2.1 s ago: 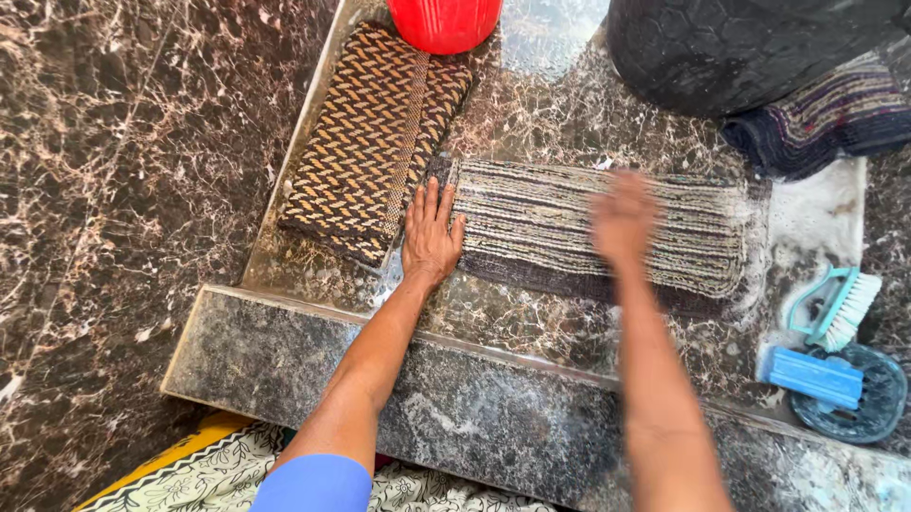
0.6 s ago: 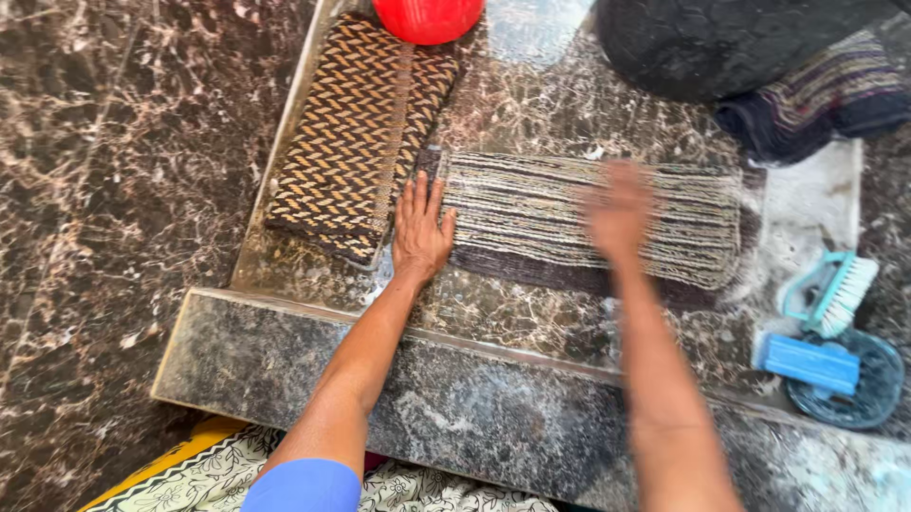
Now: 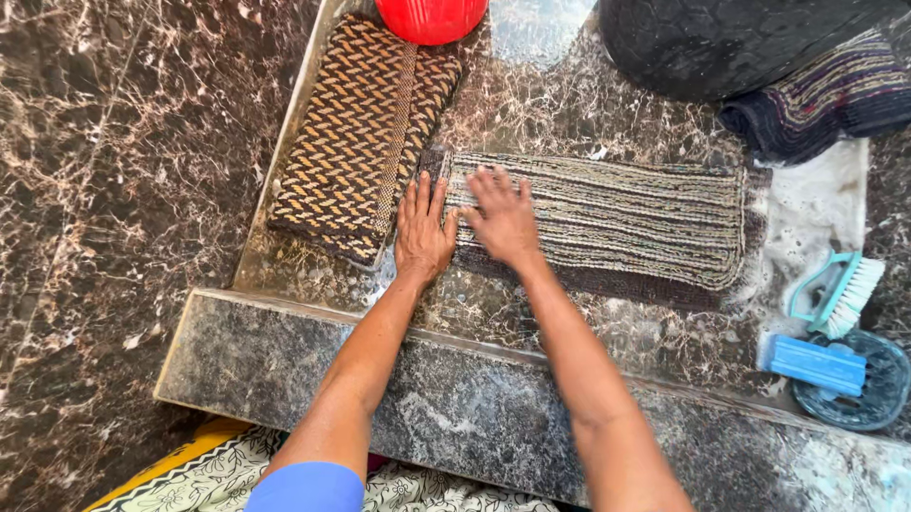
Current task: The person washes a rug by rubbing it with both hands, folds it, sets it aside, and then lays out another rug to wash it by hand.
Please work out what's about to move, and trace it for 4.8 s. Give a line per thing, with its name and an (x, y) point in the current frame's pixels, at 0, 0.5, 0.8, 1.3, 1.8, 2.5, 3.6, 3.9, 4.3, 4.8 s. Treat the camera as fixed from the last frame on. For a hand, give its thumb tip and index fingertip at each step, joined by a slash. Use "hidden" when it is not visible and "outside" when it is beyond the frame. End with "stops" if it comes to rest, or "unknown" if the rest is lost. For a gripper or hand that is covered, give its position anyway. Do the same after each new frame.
brown and beige striped rug: (589, 225) (585, 223) (586, 225) (578, 224) (565, 249) (491, 204) (318, 131) stops
navy and purple striped rug: (818, 102) (818, 102) (818, 102) (818, 102) (818, 102) (818, 102) (818, 102) (818, 102) (799, 101) (743, 193)
left hand: (452, 212)/(439, 177) (453, 211)/(439, 178) (452, 210)/(438, 176) (450, 217)/(436, 184) (467, 261)/(445, 246) (442, 240)/(441, 215) (520, 314)/(506, 222) (525, 311)/(510, 220) (526, 310)/(509, 221) (528, 308)/(513, 230)
right hand: (469, 210)/(478, 176) (684, 212)/(732, 203) (524, 230)/(545, 194) (672, 251)/(752, 255) (646, 282)/(688, 285) (465, 239)/(458, 220) (657, 214)/(691, 196) (708, 174)/(763, 145) (756, 151)/(789, 132) (683, 235)/(687, 236)

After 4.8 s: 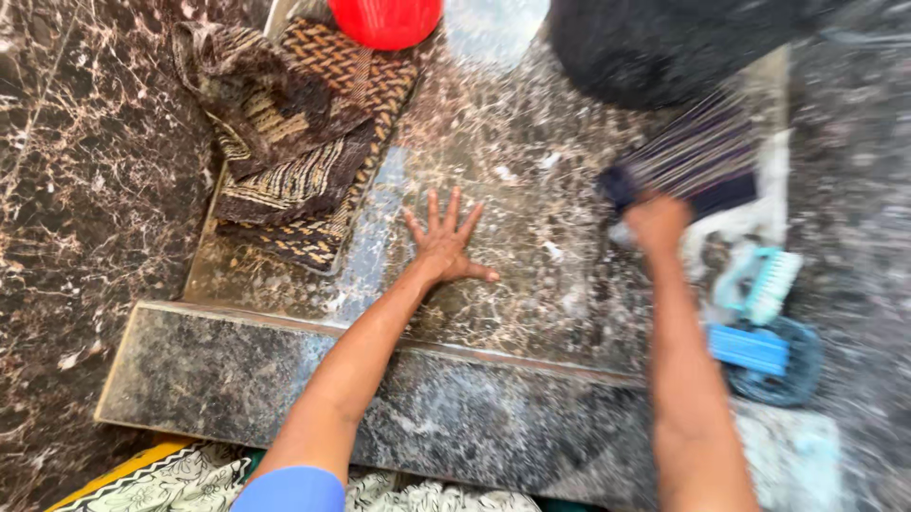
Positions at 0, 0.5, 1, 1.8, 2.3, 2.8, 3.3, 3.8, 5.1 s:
navy and purple striped rug: (686, 165) (563, 259) (646, 179) (605, 221) (640, 221) (556, 192) (562, 179) stops
left hand: (494, 280)/(478, 207) (495, 315)/(463, 242) (492, 264)/(488, 236) (487, 288)/(495, 257) (438, 112)/(445, 97) (492, 164)/(482, 127) (467, 249)/(445, 198) (462, 248)/(449, 197) (479, 252)/(461, 212)
right hand: (636, 206)/(640, 208) (517, 262)/(515, 259) (846, 87)/(854, 57) (891, 179)/(883, 168) outside (717, 191)/(713, 192) (615, 251)/(655, 225) (699, 265)/(734, 253) (612, 223)/(649, 211)

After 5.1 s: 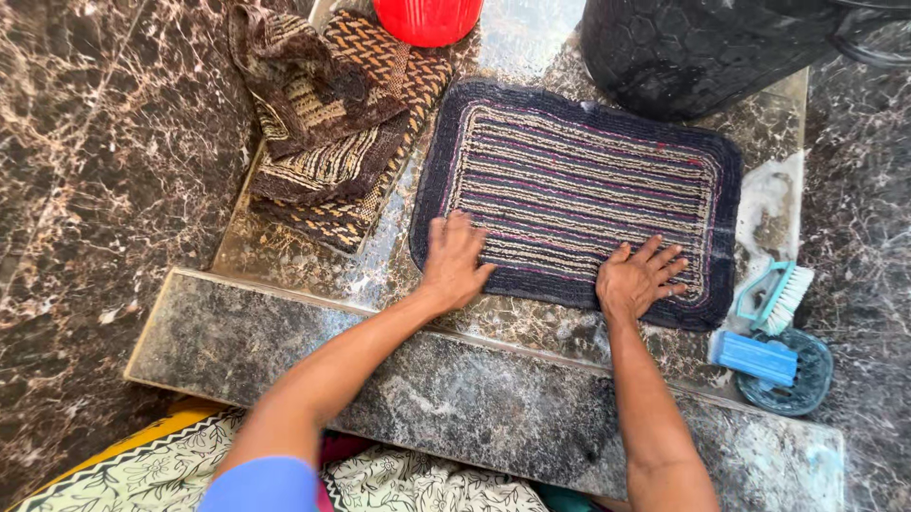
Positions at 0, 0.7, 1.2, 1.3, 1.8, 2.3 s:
left hand: (495, 263)/(480, 223) (459, 233)/(442, 192) (455, 228)/(442, 190) (455, 228)/(443, 191) (454, 226)/(442, 191) (450, 223)/(441, 190)
right hand: (626, 244)/(663, 235) (626, 245)/(660, 237) (474, 253)/(486, 218) (514, 257)/(520, 224) (542, 214)/(582, 195) (646, 201)/(690, 190)

